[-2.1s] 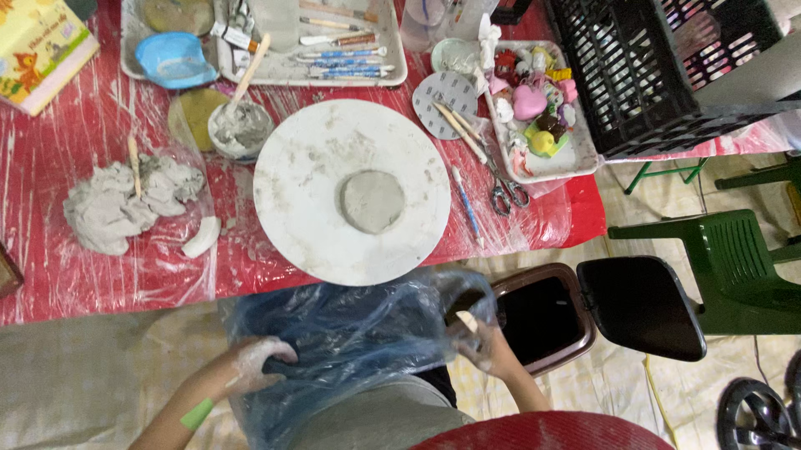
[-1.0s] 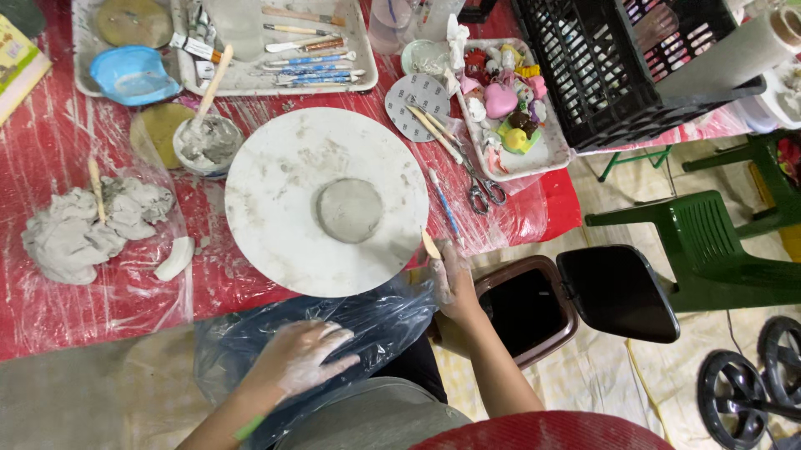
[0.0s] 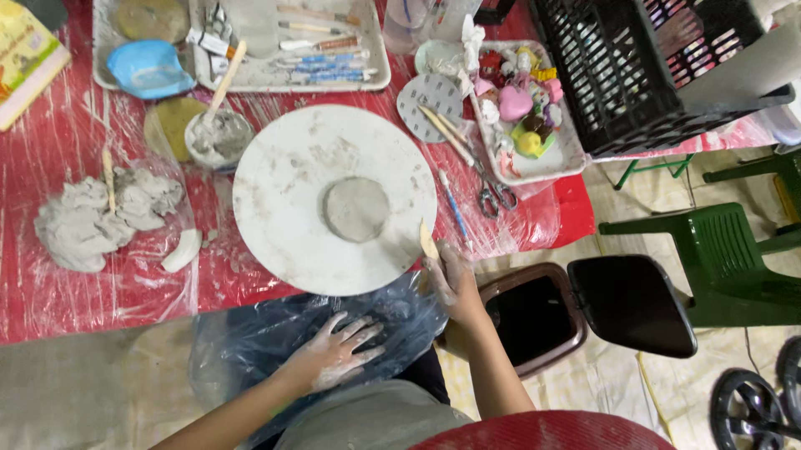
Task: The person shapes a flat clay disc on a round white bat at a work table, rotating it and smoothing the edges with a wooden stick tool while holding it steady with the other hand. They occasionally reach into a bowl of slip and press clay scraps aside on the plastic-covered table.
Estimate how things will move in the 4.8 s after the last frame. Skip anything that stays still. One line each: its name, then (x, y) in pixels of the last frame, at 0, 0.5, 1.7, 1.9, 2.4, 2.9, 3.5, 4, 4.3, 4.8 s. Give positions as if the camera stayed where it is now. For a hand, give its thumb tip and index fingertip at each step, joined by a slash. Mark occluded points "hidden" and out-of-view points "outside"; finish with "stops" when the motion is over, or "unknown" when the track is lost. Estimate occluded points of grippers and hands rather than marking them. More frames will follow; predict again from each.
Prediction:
wooden modeling tool: (428, 244) (419, 266) (375, 192) (381, 195) (374, 191) (349, 182) (364, 176) (325, 212) (370, 200) (310, 206)
flat clay disc: (355, 209) (355, 209) (351, 212) (348, 214) (347, 213) (344, 213) (340, 210) (337, 210) (339, 210) (333, 207)
left hand: (363, 373)/(384, 349) (313, 243)/(311, 212) (356, 248)/(313, 182) (355, 250)/(297, 168) (352, 252)/(318, 176) (361, 267)/(302, 205) (346, 260)/(293, 195) (347, 270)/(280, 190) (340, 268)/(299, 190) (320, 266)/(252, 174)
right hand: (429, 259)/(437, 264) (428, 265)/(413, 263) (402, 212)/(396, 189) (408, 211)/(401, 203) (401, 209)/(397, 205) (387, 205)/(363, 177) (393, 191)/(378, 175) (367, 233)/(344, 211) (411, 202)/(385, 194) (355, 210)/(327, 197)

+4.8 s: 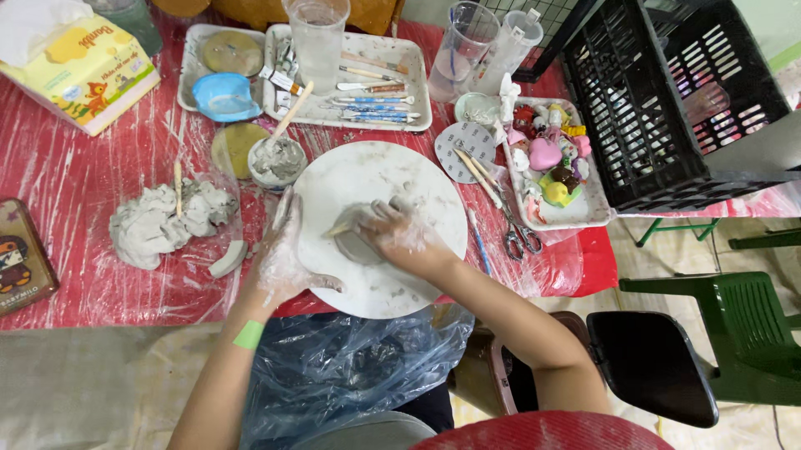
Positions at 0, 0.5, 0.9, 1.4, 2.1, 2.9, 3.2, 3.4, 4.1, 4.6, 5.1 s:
wooden modeling tool: (340, 230) (372, 225) (349, 230) (353, 189) (384, 177) (380, 178) (398, 182) (395, 194) (380, 273) (456, 242) (414, 237)
flat clay disc: (363, 234) (366, 229) (361, 222) (358, 217) (359, 213) (364, 208) (364, 215) (365, 218) (360, 216) (370, 240) (382, 244)
left hand: (343, 289)/(292, 195) (333, 255)/(311, 187) (326, 262)/(294, 219) (329, 245)/(303, 210) (344, 241)/(321, 195) (358, 238)/(343, 181) (360, 233)/(346, 189) (361, 221)/(342, 173) (332, 256)/(326, 228) (394, 274)/(352, 203) (393, 285)/(357, 212)
right hand: (382, 239)/(357, 224) (401, 230)/(387, 218) (388, 234)/(361, 219) (388, 202)/(367, 186) (404, 191)/(396, 180) (413, 194)/(392, 174) (419, 188)/(407, 177) (416, 202)/(407, 195) (407, 285)/(404, 268) (475, 255)/(466, 239) (437, 271)/(434, 254)

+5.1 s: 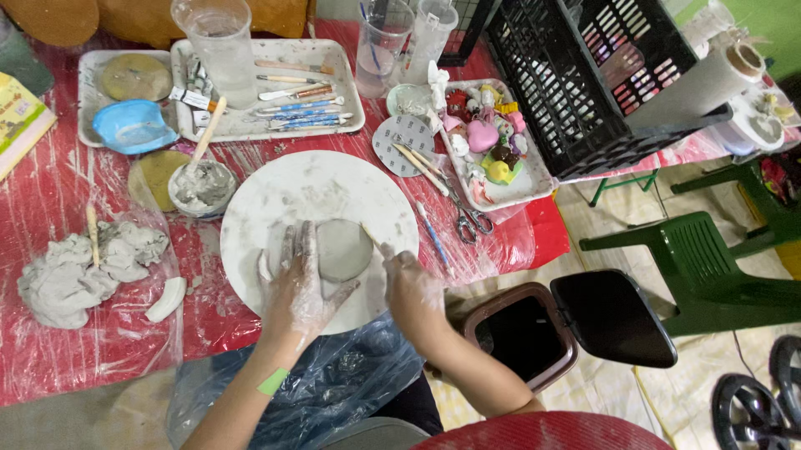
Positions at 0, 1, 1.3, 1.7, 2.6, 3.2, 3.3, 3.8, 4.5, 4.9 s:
wooden modeling tool: (373, 236) (389, 216) (363, 278) (356, 278) (416, 218) (355, 216) (337, 218) (352, 187) (352, 184) (345, 182)
flat clay disc: (340, 250) (340, 249) (342, 248) (343, 246) (330, 248) (323, 248) (325, 249) (321, 249) (313, 241) (318, 247)
left hand: (357, 289)/(306, 222) (333, 312)/(307, 215) (335, 323)/(307, 223) (336, 326)/(308, 223) (328, 304)/(276, 223) (334, 296)/(278, 227) (346, 289)/(290, 225) (356, 262)/(324, 206) (327, 182)/(313, 150) (290, 193)/(307, 165)
right hand: (401, 266)/(396, 250) (413, 235)/(406, 218) (403, 303)/(393, 278) (393, 302)/(376, 276) (439, 227)/(435, 215) (382, 228)/(354, 213) (377, 226)/(357, 207) (379, 213)/(369, 186) (376, 209)/(365, 182) (373, 202)/(364, 181)

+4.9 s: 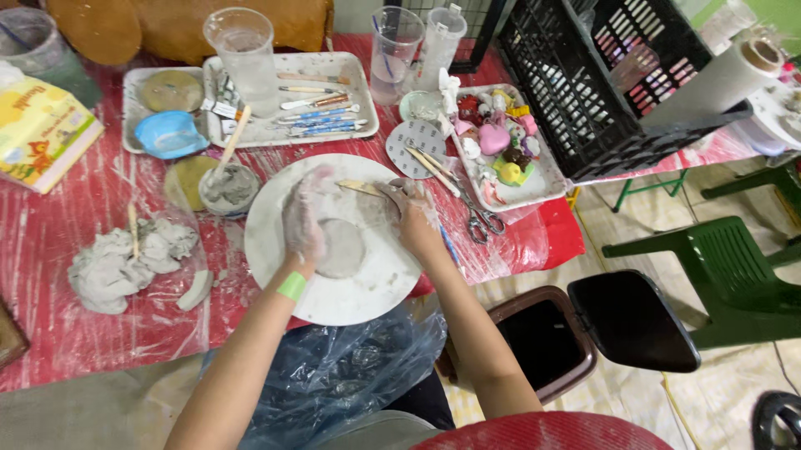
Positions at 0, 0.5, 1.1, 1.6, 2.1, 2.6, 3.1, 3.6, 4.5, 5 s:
wooden modeling tool: (362, 188) (389, 184) (371, 278) (357, 277) (364, 266) (374, 260) (366, 288) (384, 275) (374, 283) (361, 279)
left hand: (309, 198)/(325, 171) (367, 273)/(329, 214) (345, 316)/(297, 224) (377, 312)/(304, 232) (360, 286)/(298, 219) (340, 295)/(297, 213) (353, 319)/(308, 224) (341, 315)/(303, 218) (335, 299)/(304, 213) (363, 309)/(306, 234)
right hand: (389, 206)/(379, 186) (409, 205)/(404, 189) (410, 292)/(376, 268) (385, 296)/(363, 276) (399, 265)/(384, 254) (395, 254)/(391, 248) (400, 290)/(386, 282) (404, 275)/(396, 269) (402, 289)/(392, 271) (390, 289)/(378, 275)

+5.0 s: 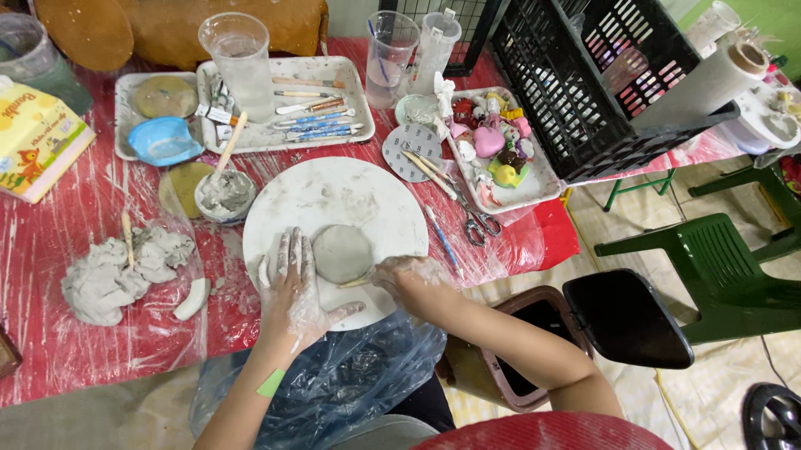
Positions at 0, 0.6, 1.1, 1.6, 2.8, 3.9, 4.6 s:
wooden modeling tool: (358, 283) (357, 299) (355, 292) (365, 266) (393, 223) (348, 239) (359, 243)
flat clay disc: (342, 254) (342, 252) (342, 251) (336, 250) (359, 229) (362, 224) (367, 226)
left hand: (361, 312)/(302, 238) (364, 309)/(301, 237) (362, 310)/(304, 238) (335, 307)/(302, 226) (365, 275)/(326, 215) (372, 274)/(325, 215) (376, 273)/(325, 212)
right hand: (387, 292)/(375, 278) (383, 300)/(375, 295) (382, 294)/(374, 290) (392, 256)/(379, 251) (406, 229)/(403, 216) (370, 257)/(357, 236) (398, 268)/(370, 241)

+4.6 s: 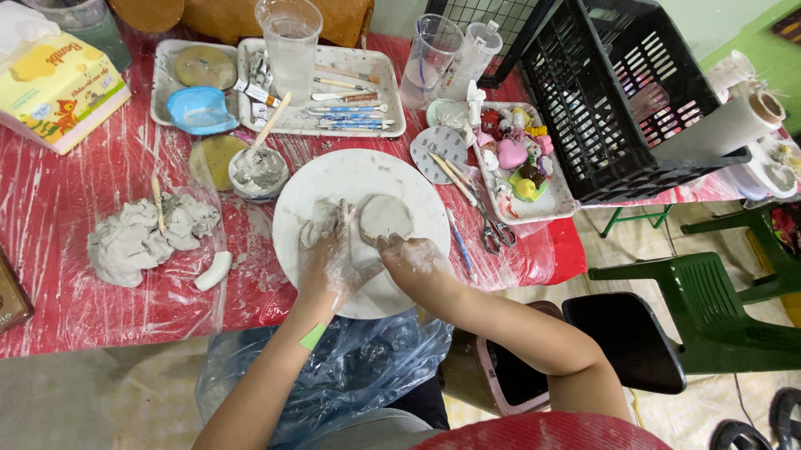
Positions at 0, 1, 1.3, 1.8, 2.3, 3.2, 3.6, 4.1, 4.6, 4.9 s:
wooden modeling tool: (370, 238) (428, 229) (399, 215) (398, 232) (381, 239) (381, 256) (408, 262) (392, 248) (406, 244) (349, 254)
flat clay disc: (386, 221) (384, 230) (383, 230) (383, 230) (383, 230) (386, 229) (382, 237) (376, 243) (360, 244) (352, 241)
left hand: (384, 269)/(342, 202) (358, 261)/(348, 231) (326, 257)/(323, 245) (134, 241)/(121, 215) (291, 249)/(287, 217) (366, 283)/(338, 230) (347, 266)/(337, 219) (341, 258)/(331, 244) (317, 248)/(313, 237) (312, 245)/(314, 236)
right hand: (405, 267)/(383, 237) (445, 234)/(444, 222) (416, 221)/(414, 210) (417, 239)/(413, 224) (394, 244)/(388, 234) (412, 287)/(390, 254) (442, 267)/(420, 256) (413, 255)/(403, 242) (425, 238)/(421, 231) (370, 275)/(359, 246)

